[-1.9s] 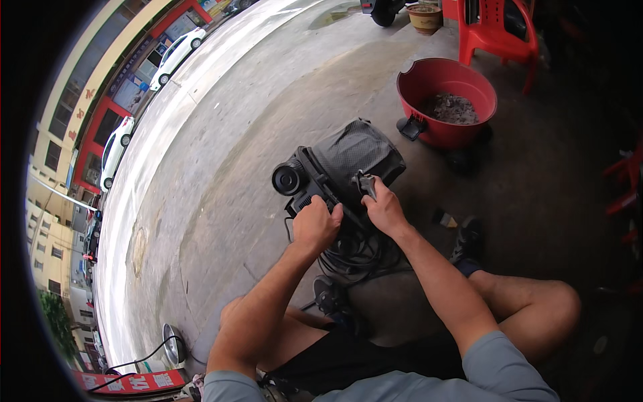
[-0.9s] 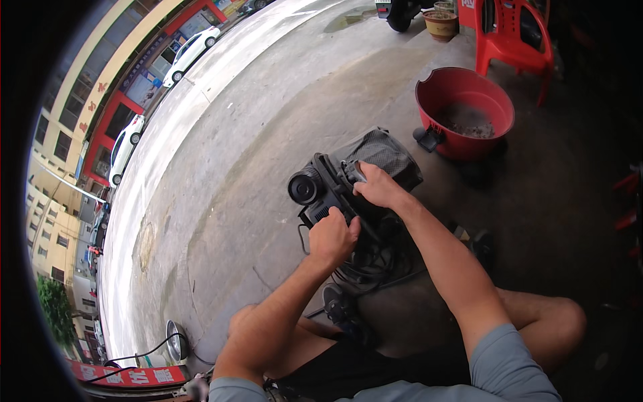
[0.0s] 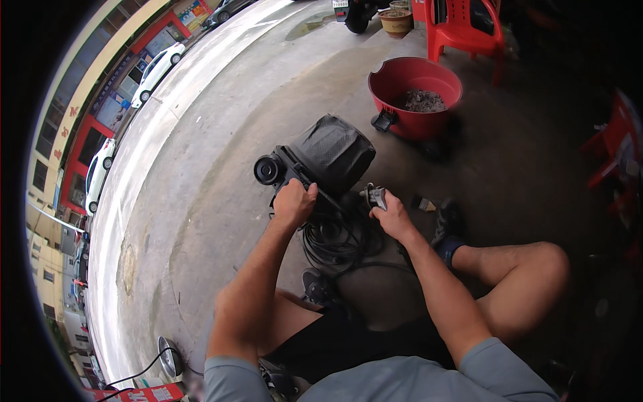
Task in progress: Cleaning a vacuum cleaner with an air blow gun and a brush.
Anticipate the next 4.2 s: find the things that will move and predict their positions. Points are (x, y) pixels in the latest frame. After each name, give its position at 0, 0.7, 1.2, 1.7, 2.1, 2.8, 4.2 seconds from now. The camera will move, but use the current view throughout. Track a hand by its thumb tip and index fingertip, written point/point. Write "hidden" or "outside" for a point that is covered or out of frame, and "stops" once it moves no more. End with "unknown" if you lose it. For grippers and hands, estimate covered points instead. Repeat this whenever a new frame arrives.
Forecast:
metal air blow gun with hose: (376, 197) (385, 197) (400, 158) (367, 136) (349, 128) (345, 119) (362, 125)
left hand: (315, 186)/(297, 193) (314, 187)/(295, 193) (298, 208)/(285, 210) (293, 217)/(283, 218) (298, 214)/(285, 216) (299, 213)/(286, 216) (330, 189)/(312, 195)
right hand: (375, 208)/(371, 196) (378, 211)/(378, 198) (394, 165)/(390, 157) (365, 143)/(364, 140) (350, 135)/(351, 131) (348, 128)/(349, 124) (365, 134)/(364, 114)

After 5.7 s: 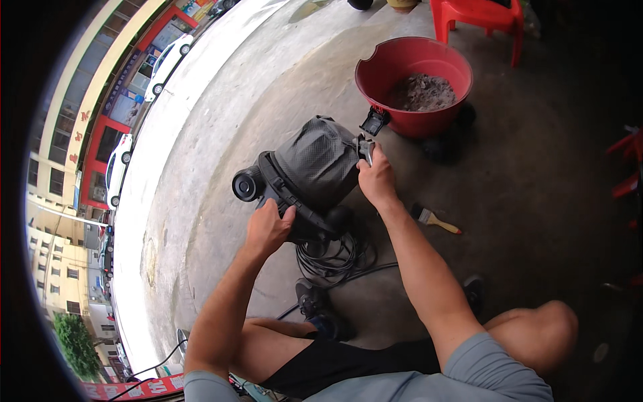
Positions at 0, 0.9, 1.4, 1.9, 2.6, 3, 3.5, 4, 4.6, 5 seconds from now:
metal air blow gun with hose: (366, 151) (374, 191) (357, 197) (331, 198) (321, 163) (386, 153) (386, 193) (400, 164) (374, 132) (349, 137)
left hand: (294, 208)/(275, 213) (292, 207)/(274, 213) (293, 207)/(274, 213) (291, 207)/(273, 213) (285, 213)/(270, 218) stops
right hand: (357, 164)/(362, 149) (369, 206)/(370, 193) (354, 213)/(352, 201) (330, 214)/(327, 199) (323, 174)/(324, 162) (382, 166)/(382, 165) (385, 200)/(386, 195) (393, 169)/(395, 166) (362, 149)/(361, 143) (345, 152)/(343, 143)

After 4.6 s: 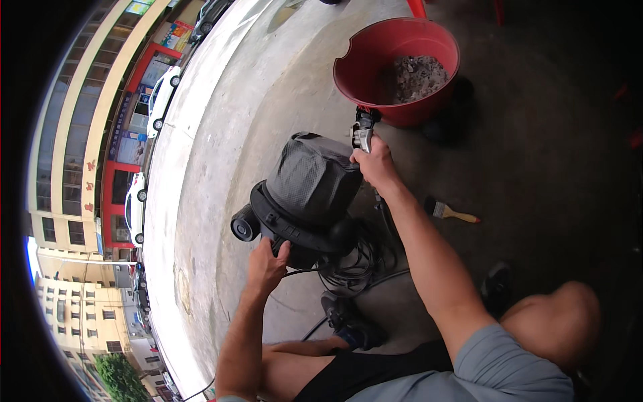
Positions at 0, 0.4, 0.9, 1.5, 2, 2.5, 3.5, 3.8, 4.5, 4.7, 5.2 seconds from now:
metal air blow gun with hose: (362, 138) (336, 150) (349, 185) (356, 213) (388, 197) (350, 178) (289, 178) (309, 208) (349, 169) (321, 206) (342, 174)
right hand: (353, 160)/(351, 153) (335, 167)/(331, 157) (354, 200)/(350, 193) (363, 224)/(356, 215) (381, 211)/(384, 198) (346, 193)/(346, 182) (288, 196)/(288, 183) (313, 230)/(302, 222) (342, 190)/(343, 178) (330, 218)/(324, 210) (336, 188)/(335, 178)

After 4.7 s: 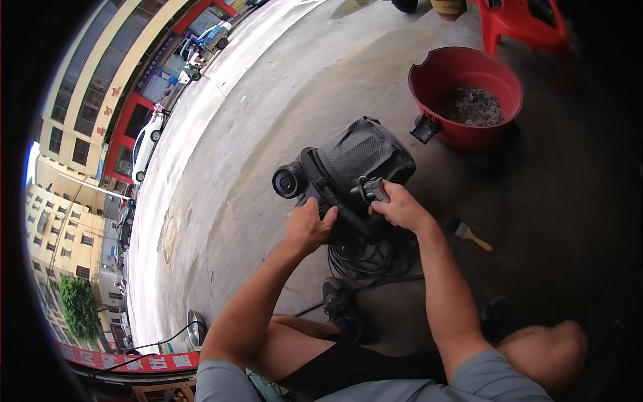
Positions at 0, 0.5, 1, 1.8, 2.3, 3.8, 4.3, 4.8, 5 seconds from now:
metal air blow gun with hose: (373, 189) (401, 165) (410, 190) (430, 211) (387, 209) (423, 134) (399, 119) (374, 119) (375, 122)
left hand: (335, 209)/(314, 214) (336, 208)/(316, 212) (341, 205)/(320, 209) (352, 201)/(332, 204) (344, 204)/(323, 210) (336, 209)/(316, 213) (328, 213)/(311, 216) stops
right hand: (377, 202)/(373, 193) (391, 177)/(392, 167) (398, 207)/(399, 195) (422, 227)/(424, 217) (386, 221)/(385, 208) (409, 145)/(409, 141) (404, 127)/(404, 123) (386, 128)/(382, 122) (386, 139)/(383, 136)

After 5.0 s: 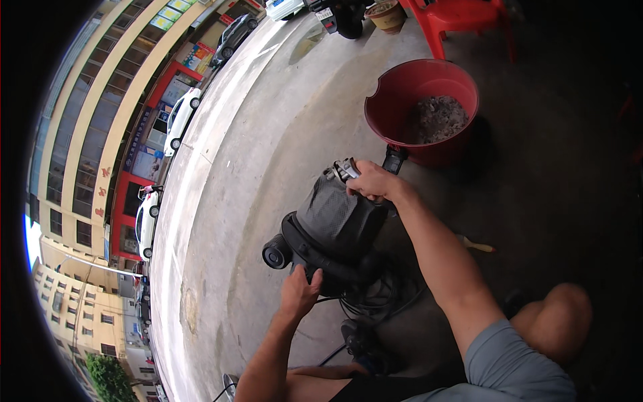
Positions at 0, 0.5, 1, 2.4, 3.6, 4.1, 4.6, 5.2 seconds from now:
black vacuum motor head with gray filter bag: (329, 236) (341, 231) (332, 237) (330, 230) (341, 232) (331, 234) (329, 234) (339, 232)
metal air blow gun with hose: (346, 171) (426, 192) (399, 230) (338, 272) (448, 230) (411, 245) stops
left hand: (322, 271)/(309, 275) (324, 268)/(308, 274) (327, 265)/(310, 272) (325, 264)/(310, 271) (334, 261)/(315, 269) (322, 258)/(315, 269) (296, 270)/(303, 266) (296, 241)/(302, 241)
right hand: (360, 185)/(357, 181) (410, 203)/(409, 197) (407, 237)/(402, 233) (349, 276)/(343, 270) (444, 233)/(445, 227) (359, 239)/(359, 233) (313, 270)/(316, 262) (341, 260)/(342, 258)

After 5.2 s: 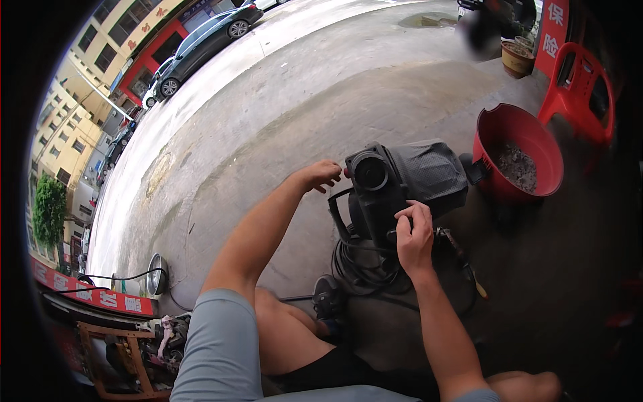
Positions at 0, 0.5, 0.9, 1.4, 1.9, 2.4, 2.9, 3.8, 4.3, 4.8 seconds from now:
black vacuum motor head with gray filter bag: (400, 191) (400, 203) (414, 219) (389, 242) (394, 248) (400, 255) (415, 263) (416, 271) stops
metal air blow gun with hose: (445, 235) (445, 235) (445, 235) (445, 235) (469, 251) (482, 266) (527, 291) (434, 286) (428, 265) (423, 265)
left hand: (342, 171)/(342, 174) (353, 215)/(353, 212) (354, 238)/(357, 233) (373, 215)/(371, 186) unknown
right hand: (402, 218)/(401, 217) (418, 254)/(422, 232) (423, 290)/(430, 264) (401, 314)/(411, 289) (462, 256)/(469, 250) (479, 273)/(482, 266) (514, 300)/(515, 277) (425, 297)/(437, 273) (425, 278)/(436, 258) (427, 277)/(436, 258)

